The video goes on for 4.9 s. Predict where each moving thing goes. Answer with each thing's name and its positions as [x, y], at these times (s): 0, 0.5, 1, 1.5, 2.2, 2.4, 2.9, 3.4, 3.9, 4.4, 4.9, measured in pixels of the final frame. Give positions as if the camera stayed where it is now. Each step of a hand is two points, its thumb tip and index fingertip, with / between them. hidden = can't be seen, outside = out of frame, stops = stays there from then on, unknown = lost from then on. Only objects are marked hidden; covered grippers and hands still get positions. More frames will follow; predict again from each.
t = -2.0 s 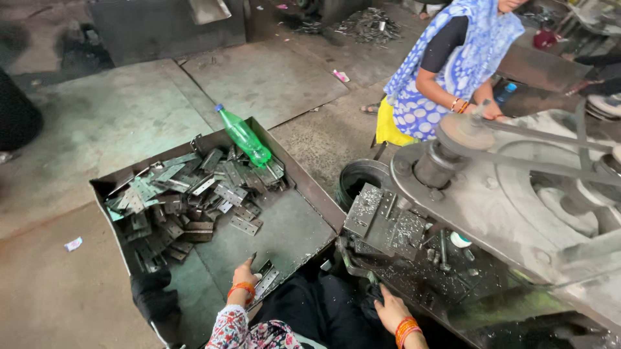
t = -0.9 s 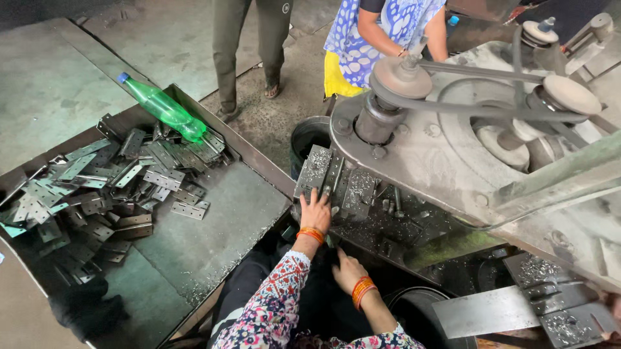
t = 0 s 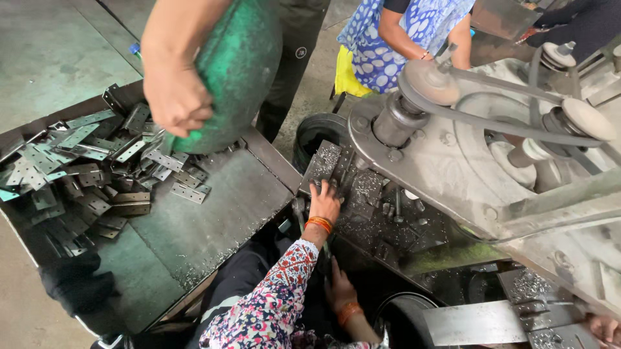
steel hinge: [341, 173] [342, 175] [342, 171] [344, 172] [340, 172] [340, 175] [340, 170] [345, 165] [327, 196] [334, 194] [359, 209]
left hand: [335, 204]/[333, 200] [340, 207]/[336, 199] [338, 201]/[338, 190] [334, 205]/[336, 195] [334, 198]/[334, 191] [335, 198]/[335, 191] [339, 191]/[337, 184] [341, 188]/[340, 180] [324, 225]/[324, 217] [331, 219]/[332, 212] [342, 208]/[343, 200]
right hand: [326, 282]/[334, 256] [334, 269]/[342, 246] [332, 273]/[340, 251] [327, 280]/[336, 257] [330, 272]/[337, 251] [323, 283]/[331, 259] [330, 273]/[337, 254] [326, 281]/[334, 257] [331, 265]/[338, 245] [333, 260]/[342, 243] [370, 218]/[376, 210]

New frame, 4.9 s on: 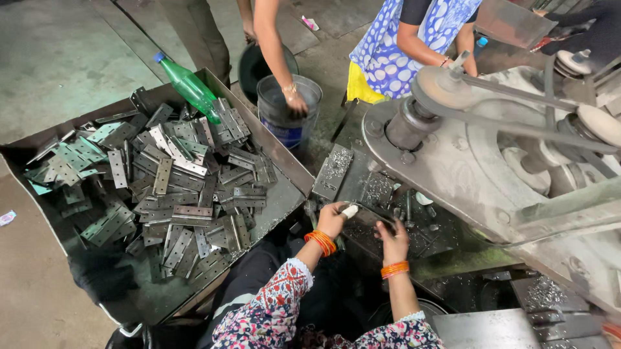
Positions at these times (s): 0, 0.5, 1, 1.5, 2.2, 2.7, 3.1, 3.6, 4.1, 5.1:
steel hinge: [369, 212] [347, 200] [348, 183] [348, 176] [350, 172] [350, 173] [350, 170] [351, 179] stops
steel hinge: [237, 233] [237, 233] [237, 233] [237, 233] [237, 233] [237, 233] [237, 233] [237, 233] [235, 233] [250, 215]
drill press lever handle: [339, 244] [339, 244] [335, 259] [338, 254] [339, 252] [334, 259] [330, 264] [337, 258] [340, 251] [334, 247]
left hand: [353, 211]/[354, 203] [339, 223]/[340, 210] [344, 209]/[344, 204] [343, 204]/[342, 198] [344, 202]/[344, 196] [343, 200]/[343, 192] [344, 197]/[344, 191] [307, 226]/[306, 208] [235, 243]/[231, 229] [248, 230]/[222, 218]
right hand: [380, 222]/[387, 214] [348, 229]/[348, 209] [333, 283]/[345, 259] [339, 273]/[348, 254] [342, 272]/[349, 253] [334, 283]/[343, 260] [331, 287]/[339, 264] [341, 278]/[347, 257] [347, 269]/[353, 251] [333, 271]/[339, 252]

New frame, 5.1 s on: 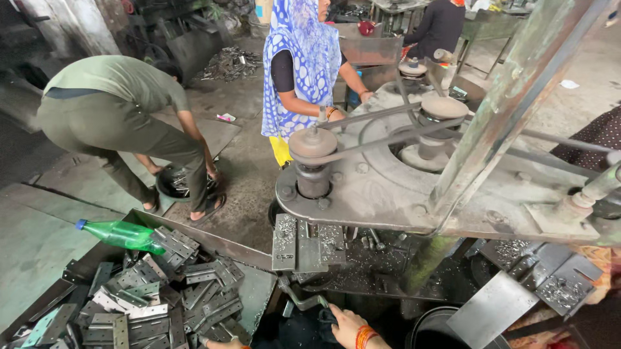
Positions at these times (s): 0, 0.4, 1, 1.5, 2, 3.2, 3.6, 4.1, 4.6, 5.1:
steel hinge: [227, 316] [231, 304] [269, 266] [297, 246] [299, 239] [298, 233] stops
drill press lever handle: [321, 302] [322, 300] [318, 299] [321, 301] [323, 300] [330, 301] [328, 311] [329, 316] [328, 303] [328, 320]
left hand: [236, 330]/[206, 332] [248, 309]/[218, 299] [275, 280]/[267, 261] [308, 262]/[302, 255] [307, 264]/[307, 261] [309, 255]/[308, 249] [314, 253]/[309, 247] [310, 256]/[309, 245] [312, 248]/[310, 239] [311, 246]/[309, 237]
right hand: [333, 327]/[331, 304] [333, 327]/[331, 303] [332, 327]/[330, 301] [335, 326]/[332, 301] [333, 321]/[331, 297] [342, 318]/[340, 295] [343, 337]/[340, 309] [345, 348]/[342, 316] [345, 324]/[341, 299] [342, 348]/[338, 316]

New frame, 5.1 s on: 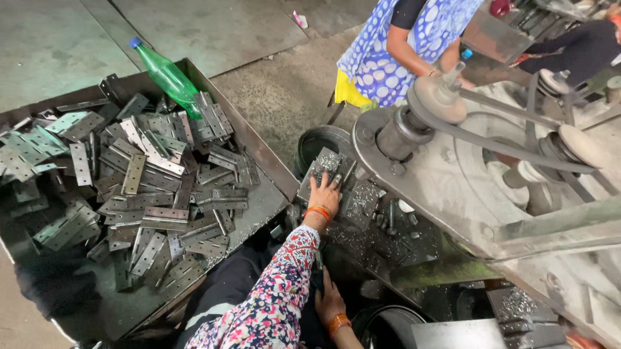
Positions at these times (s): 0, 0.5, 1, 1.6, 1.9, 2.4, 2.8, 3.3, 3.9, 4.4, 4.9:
steel hinge: [343, 174] [333, 196] [331, 203] [360, 206] [337, 199] [338, 185] [336, 184] [332, 184] [337, 185] [338, 182] [340, 179]
drill press lever handle: [319, 264] [328, 245] [328, 247] [328, 247] [328, 247] [328, 255] [327, 250] [318, 257] [321, 263] [325, 252] [320, 261]
left hand: [337, 195]/[338, 185] [328, 218]/[328, 209] [328, 221]/[329, 214] [331, 205]/[329, 194] [328, 221]/[329, 205] [333, 208]/[331, 203] [332, 207]/[330, 201] [329, 210]/[327, 203] [329, 211]/[329, 201] [330, 206]/[329, 200] [331, 203]/[331, 196]
right hand: [317, 290]/[326, 265] [327, 267]/[334, 245] [329, 261]/[337, 247] [373, 219]/[379, 212] [337, 224]/[337, 207] [324, 279]/[335, 255] [325, 274]/[336, 251] [317, 281]/[327, 258] [319, 292]/[329, 267] [328, 273]/[336, 253] [318, 286]/[328, 262]

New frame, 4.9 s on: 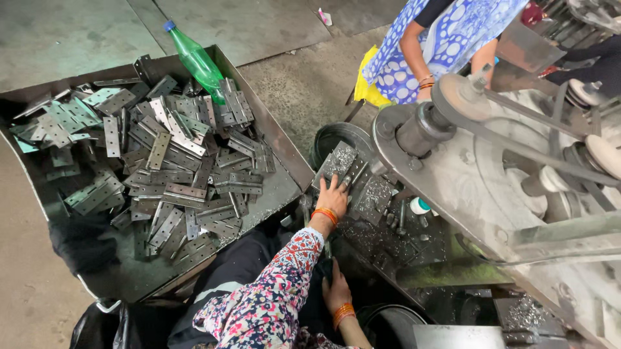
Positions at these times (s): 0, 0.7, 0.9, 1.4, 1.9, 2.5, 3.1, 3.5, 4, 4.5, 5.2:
steel hinge: hidden hidden hidden [222, 217] [221, 216] [347, 188] [352, 173] stops
drill press lever handle: [328, 254] [328, 254] [338, 247] [336, 242] [334, 239] [338, 241] [334, 243] [329, 248] [327, 253] [332, 244] [330, 245]
left hand: [344, 198]/[343, 191] [342, 207]/[347, 194] [305, 216]/[309, 200] [227, 219]/[227, 212] [232, 226]/[233, 214] [341, 219]/[348, 201] [341, 202]/[339, 197] [341, 198]/[341, 190] [344, 195]/[345, 188] [340, 195]/[342, 186] [345, 192]/[345, 185]
right hand: [323, 278]/[336, 256] [323, 278]/[334, 255] [336, 270]/[347, 247] [340, 264]/[348, 244] [336, 263]/[345, 244] [334, 261]/[344, 241] [331, 268]/[340, 245] [324, 277]/[336, 253] [324, 281]/[335, 257] [332, 267]/[341, 246] [327, 270]/[339, 248]

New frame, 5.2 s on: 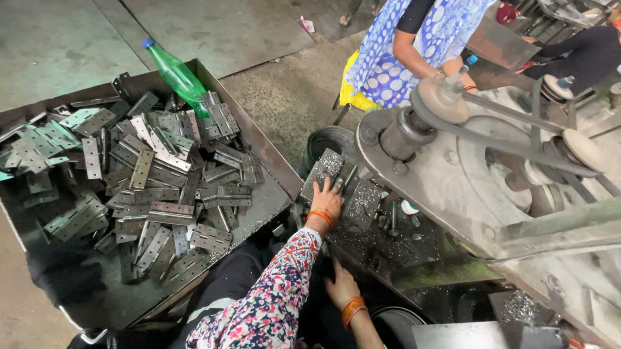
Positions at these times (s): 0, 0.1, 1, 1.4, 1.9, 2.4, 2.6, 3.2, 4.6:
steel hinge: [345, 177] [347, 177] [331, 199] [322, 205] [323, 213] [335, 201] [337, 200] [343, 188] [342, 183]
left hand: [338, 200]/[338, 193] [341, 199]/[340, 192] [330, 220]/[329, 208] [315, 228]/[317, 219] [326, 216]/[321, 211] [321, 205]/[323, 190] [328, 215]/[328, 202] [334, 211]/[334, 206] [334, 209]/[333, 199]
right hand: [325, 280]/[335, 256] [328, 277]/[337, 255] [324, 283]/[331, 260] [324, 278]/[330, 256] [339, 250]/[354, 233] [355, 225]/[355, 212] [338, 227]/[337, 207] [322, 282]/[337, 259] [319, 293]/[330, 265]

